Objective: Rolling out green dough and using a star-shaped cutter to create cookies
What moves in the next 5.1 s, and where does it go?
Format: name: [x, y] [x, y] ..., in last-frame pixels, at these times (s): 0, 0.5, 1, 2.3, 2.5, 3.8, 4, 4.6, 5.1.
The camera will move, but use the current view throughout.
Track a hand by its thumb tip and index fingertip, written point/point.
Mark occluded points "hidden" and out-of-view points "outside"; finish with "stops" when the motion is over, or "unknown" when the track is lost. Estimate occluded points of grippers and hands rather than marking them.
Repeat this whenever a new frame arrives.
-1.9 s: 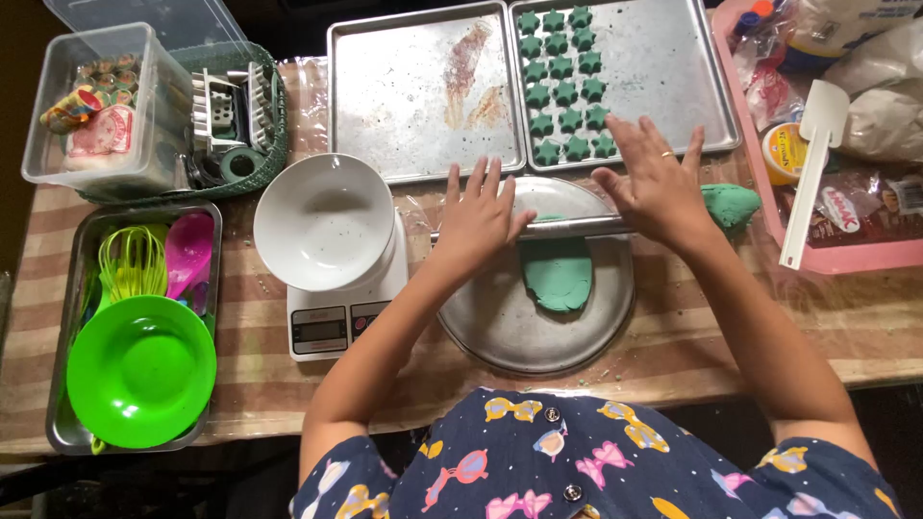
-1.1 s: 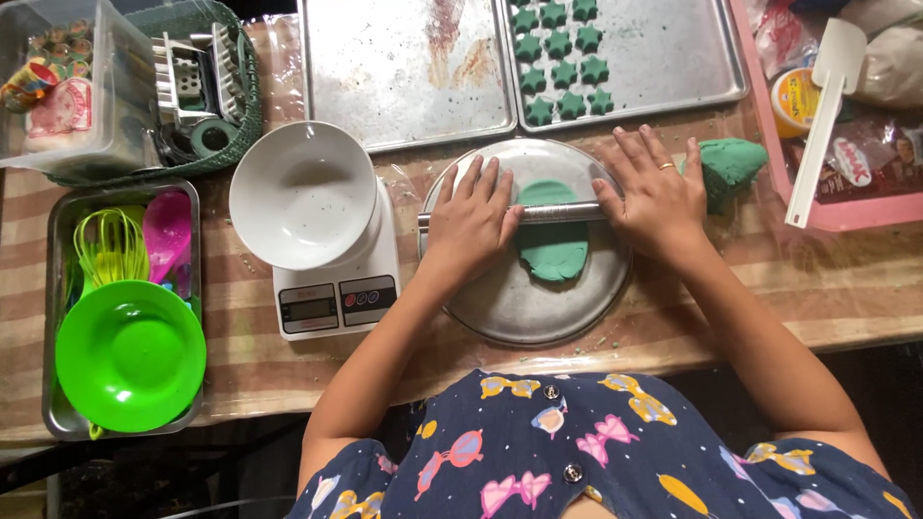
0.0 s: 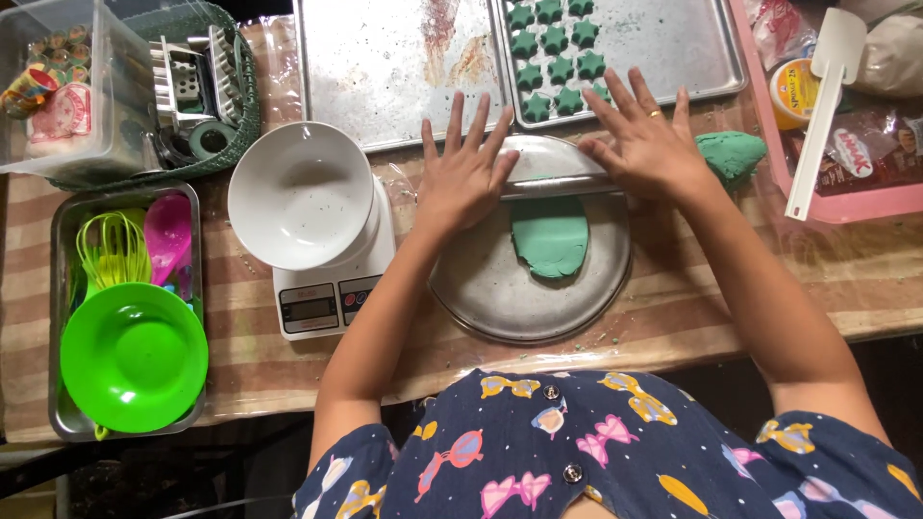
metal rolling pin: [551, 186] [546, 217] [549, 220] [544, 262] [545, 268] [553, 213] [548, 203] [549, 220] [545, 257]
left hand: [518, 152]/[503, 105] [513, 221]/[500, 177] [519, 181]/[508, 141] [520, 271]/[513, 224] [507, 281]/[515, 242] [515, 180]/[503, 174] [505, 161]/[484, 180] [512, 186]/[506, 137] [515, 274]/[507, 220]
right hand: [580, 144]/[586, 88] [584, 220]/[584, 161] [576, 165]/[581, 117] [580, 257]/[590, 203] [581, 272]/[593, 218] [578, 172]/[575, 171] [575, 157]/[576, 164] [566, 193]/[574, 124] [571, 269]/[583, 200]

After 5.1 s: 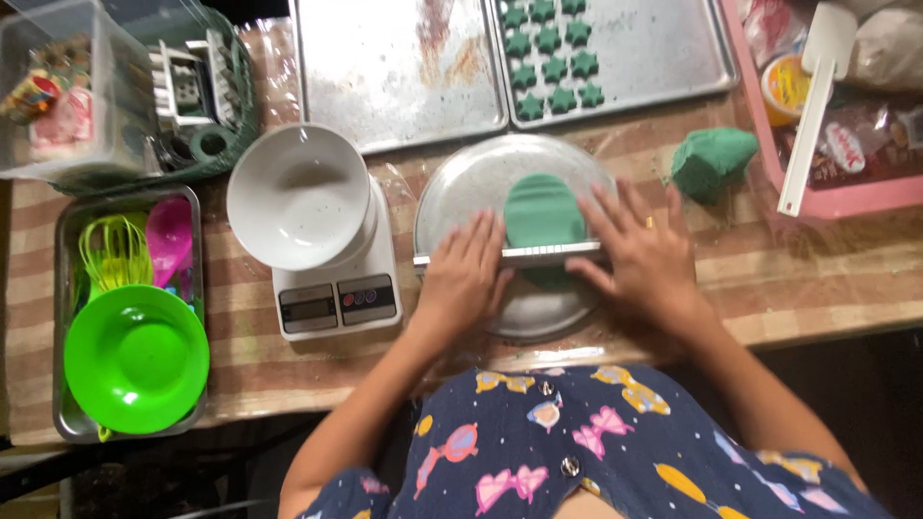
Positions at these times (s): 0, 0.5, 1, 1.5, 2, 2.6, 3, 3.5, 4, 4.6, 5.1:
metal rolling pin: [541, 255] [581, 228] [864, 56] [868, 89] [869, 99] stops
flat green dough sheet: [544, 225] [544, 225] [544, 225] [552, 234] [548, 235] [541, 240] [541, 191] [505, 223] [498, 229] stops
metal cookie cutter with black handle: [163, 84] [163, 84] [163, 84] [163, 84] [163, 84] [163, 84] [163, 84] [163, 84] [163, 84] [162, 82] [109, 64]
white plastic spatula: [815, 98] [815, 98] [815, 98] [867, 105] [866, 114] [863, 127] stops
left hand: [513, 272]/[504, 219] [499, 254]/[533, 226] [517, 231]/[484, 234] [533, 210]/[537, 171] [536, 200]/[538, 161] [551, 210]/[557, 179] [528, 203]/[540, 189] [525, 295]/[530, 266] [276, 100]/[277, 90] [191, 104]/[152, 110] [76, 96]/[80, 85]
right hand: [568, 267]/[579, 198] [669, 265]/[663, 232] [869, 157]/[906, 115] [897, 153]/[922, 110] [866, 160]/[896, 133] [571, 214]/[554, 200] [564, 186]/[548, 175] [525, 238]/[511, 183] [499, 253]/[488, 193] stops

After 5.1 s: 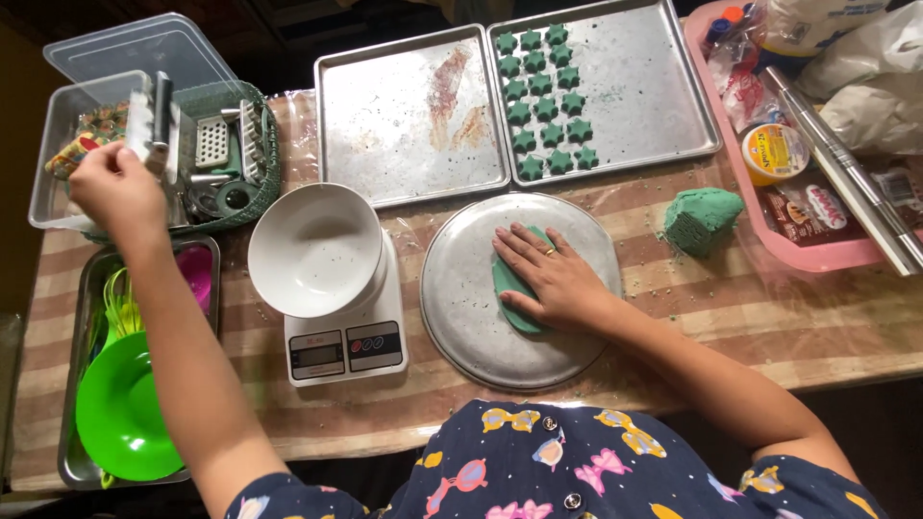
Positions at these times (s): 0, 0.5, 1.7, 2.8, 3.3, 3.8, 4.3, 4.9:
metal cookie cutter with black handle: [153, 127] [373, 212] [534, 253] [529, 279] stops
left hand: [121, 155]/[127, 145] [401, 278]/[373, 233] [521, 270]/[519, 252] [515, 296]/[513, 291] [516, 296]/[510, 291] [514, 246]/[513, 230] [591, 229]/[604, 217] [577, 244]/[595, 232]
right hand: [502, 296]/[494, 242] [501, 294]/[491, 243] [552, 261]/[543, 242] [544, 276]/[534, 221] [546, 279]/[533, 225] [536, 319]/[523, 312] [476, 375]/[496, 366] [469, 356]/[481, 352]

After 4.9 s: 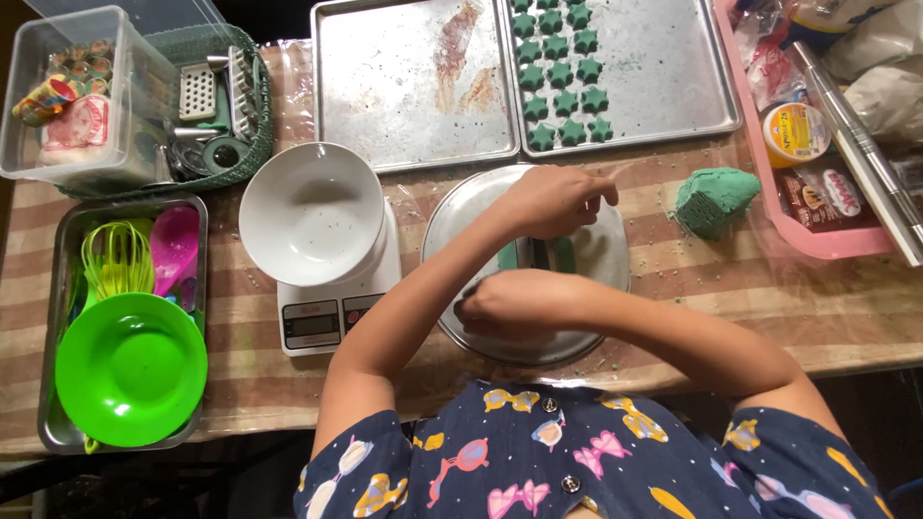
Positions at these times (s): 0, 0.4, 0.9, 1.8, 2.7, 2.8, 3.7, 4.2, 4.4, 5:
metal cookie cutter with black handle: [534, 254] [528, 244] [532, 256] [541, 279] [530, 230] [529, 229] [526, 225] stops
left hand: [589, 216]/[609, 204] [583, 212]/[606, 208] [581, 204]/[602, 203] [608, 185]/[621, 184] [625, 221]/[649, 209] [628, 221]/[648, 208] [635, 224]/[644, 213] [622, 218]/[637, 210] [623, 217]/[635, 211] [616, 211]/[631, 210]
right hand: [473, 327]/[485, 324] [467, 299]/[494, 292] [471, 283]/[491, 285] [600, 309]/[591, 239] [543, 305]/[577, 266] [543, 301]/[574, 264] [587, 275]/[587, 249] [592, 271]/[583, 246] [593, 270]/[581, 246] [570, 212]/[550, 183]

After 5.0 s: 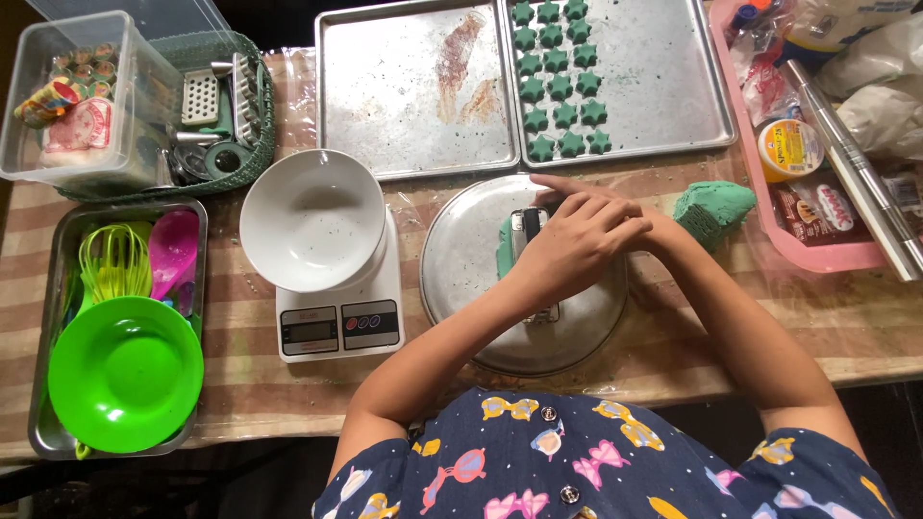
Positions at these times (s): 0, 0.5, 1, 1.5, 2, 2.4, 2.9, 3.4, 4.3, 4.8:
metal cookie cutter with black handle: [528, 239] [534, 240] [550, 236] [542, 237] [537, 237] [545, 289] [537, 269] stops
green dough scrap: hidden hidden [812, 187] [757, 212] [702, 237] [659, 256] stops
left hand: [620, 228]/[635, 227] [611, 223]/[646, 211] [602, 233]/[642, 218] [609, 235]/[634, 231] [609, 235]/[630, 230] [593, 197]/[622, 181] [555, 187]/[568, 183] [540, 198]/[542, 177] [506, 266]/[501, 195] [518, 335]/[513, 214]
right hand: [573, 227]/[553, 198] [618, 194]/[604, 167] [915, 153]/[836, 157] [859, 138]/[802, 201] [658, 267]/[637, 237] [615, 294]/[587, 284] [577, 291]/[533, 276] [581, 304]/[528, 273] stops

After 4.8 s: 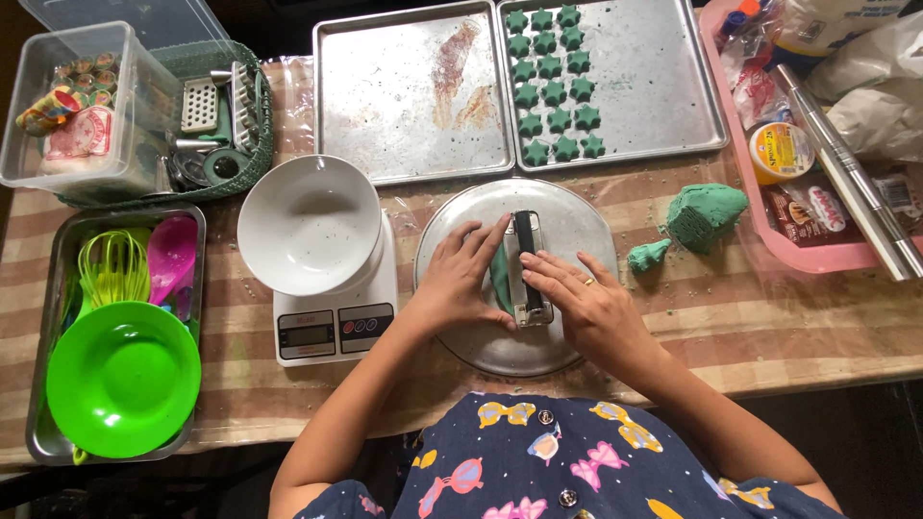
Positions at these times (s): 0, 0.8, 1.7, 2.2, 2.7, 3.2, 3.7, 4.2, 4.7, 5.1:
metal cookie cutter with black handle: [528, 267] [526, 268] [524, 267] [525, 266] [522, 264] [522, 264] [533, 299] stops
green dough scrap: hidden [502, 293] [506, 301] [491, 319] [509, 262] [562, 261] [621, 259] [687, 257] stops
left hand: [512, 335]/[506, 216] [512, 328]/[507, 226] [524, 337]/[514, 243] [498, 335]/[497, 282] [521, 247]/[517, 239] [677, 279]/[673, 194] [601, 228]/[592, 189] [581, 221]/[580, 211] [572, 217]/[582, 212] [571, 217]/[581, 212]
right hand: [570, 300]/[520, 273] [568, 297]/[521, 274] [566, 297]/[520, 273] [566, 298]/[520, 274] [585, 283]/[567, 243] [676, 230]/[608, 207] [790, 240]/[746, 278] [633, 292]/[626, 243] [542, 331]/[554, 274] [550, 334]/[556, 274]

